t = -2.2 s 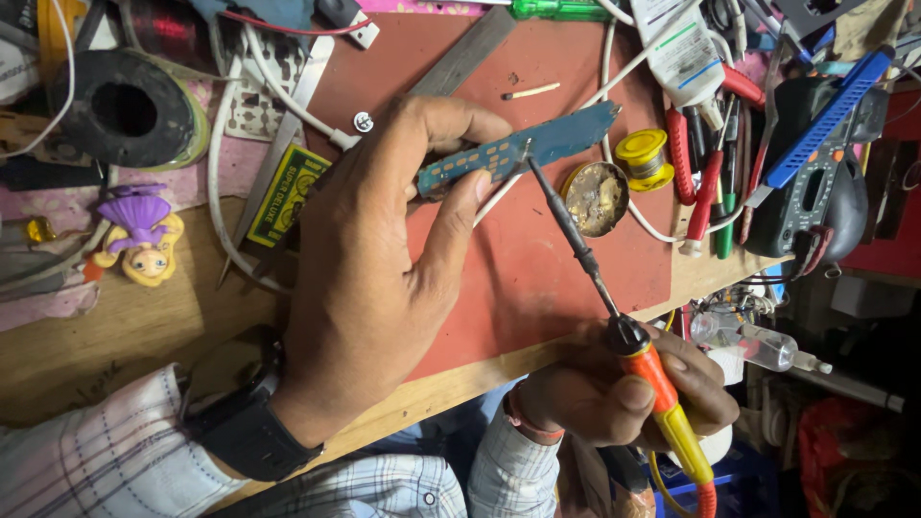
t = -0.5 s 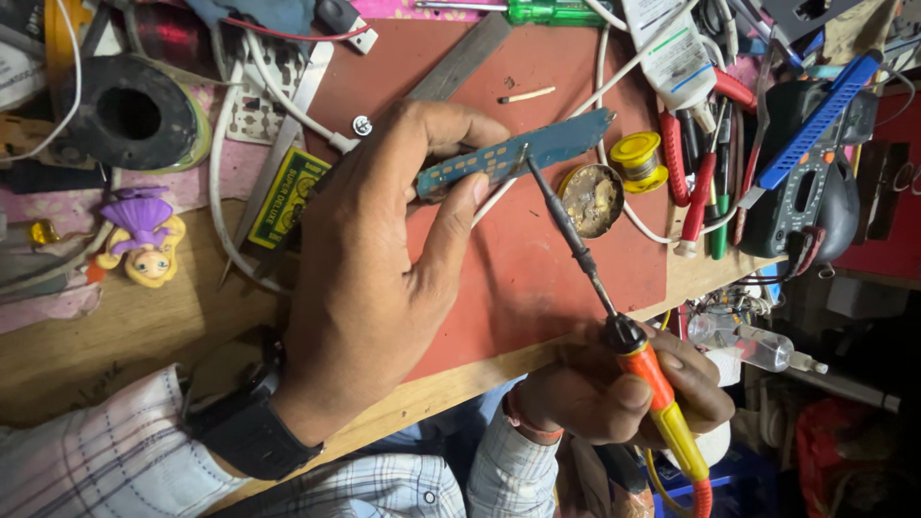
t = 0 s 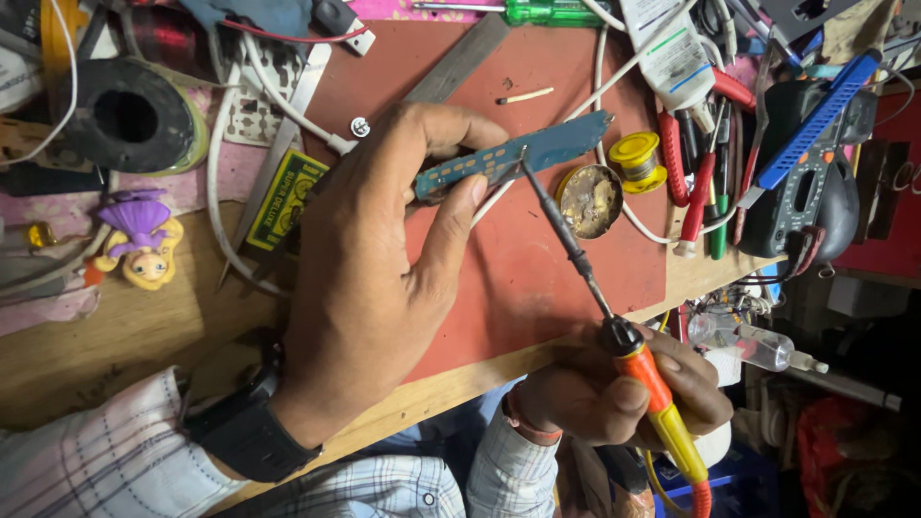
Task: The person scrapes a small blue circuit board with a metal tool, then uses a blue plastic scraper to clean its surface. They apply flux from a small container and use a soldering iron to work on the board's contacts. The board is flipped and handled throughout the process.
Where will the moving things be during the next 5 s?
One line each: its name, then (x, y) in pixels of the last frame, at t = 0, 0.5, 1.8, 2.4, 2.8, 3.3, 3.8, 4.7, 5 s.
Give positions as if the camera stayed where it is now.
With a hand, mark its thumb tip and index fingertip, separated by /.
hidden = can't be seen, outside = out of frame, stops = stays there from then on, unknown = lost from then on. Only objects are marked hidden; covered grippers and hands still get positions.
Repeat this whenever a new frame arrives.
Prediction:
orange and yellow soldering iron: (617, 334) (613, 335) (641, 350) (633, 346) (599, 351) (591, 346) stops
right hand: (651, 395)/(667, 366) (649, 397)/(669, 369) (680, 402)/(669, 370) (650, 376)/(662, 376) (618, 382)/(644, 384) (595, 378)/(635, 385) (605, 379)/(648, 381) (582, 376)/(623, 383) (588, 363)/(618, 357)

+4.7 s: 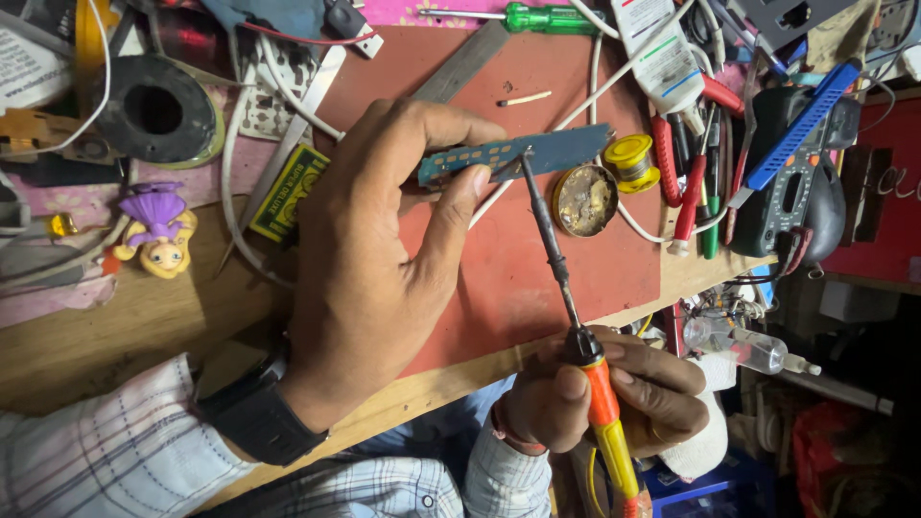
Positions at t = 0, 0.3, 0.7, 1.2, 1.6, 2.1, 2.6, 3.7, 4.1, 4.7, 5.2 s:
right hand: (580, 372)/(619, 381) (585, 359)/(615, 354) (593, 374)/(625, 375) (584, 367)/(624, 364) (590, 372)/(630, 369) (585, 372)/(629, 367) (585, 369)/(626, 371) (585, 372)/(627, 381) (595, 374)/(632, 383) (601, 373)/(635, 372) (604, 368)/(646, 366)

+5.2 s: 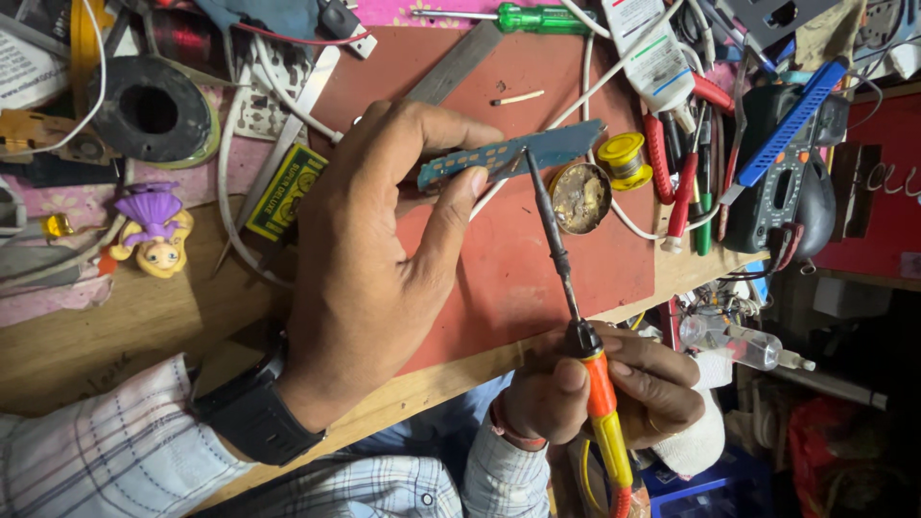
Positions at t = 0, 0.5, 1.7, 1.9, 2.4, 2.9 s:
right hand: (600, 364)/(641, 362) (586, 383)/(621, 381) (596, 374)/(631, 366) (580, 378)/(601, 351) (582, 373)/(615, 365) (582, 369)/(622, 371)

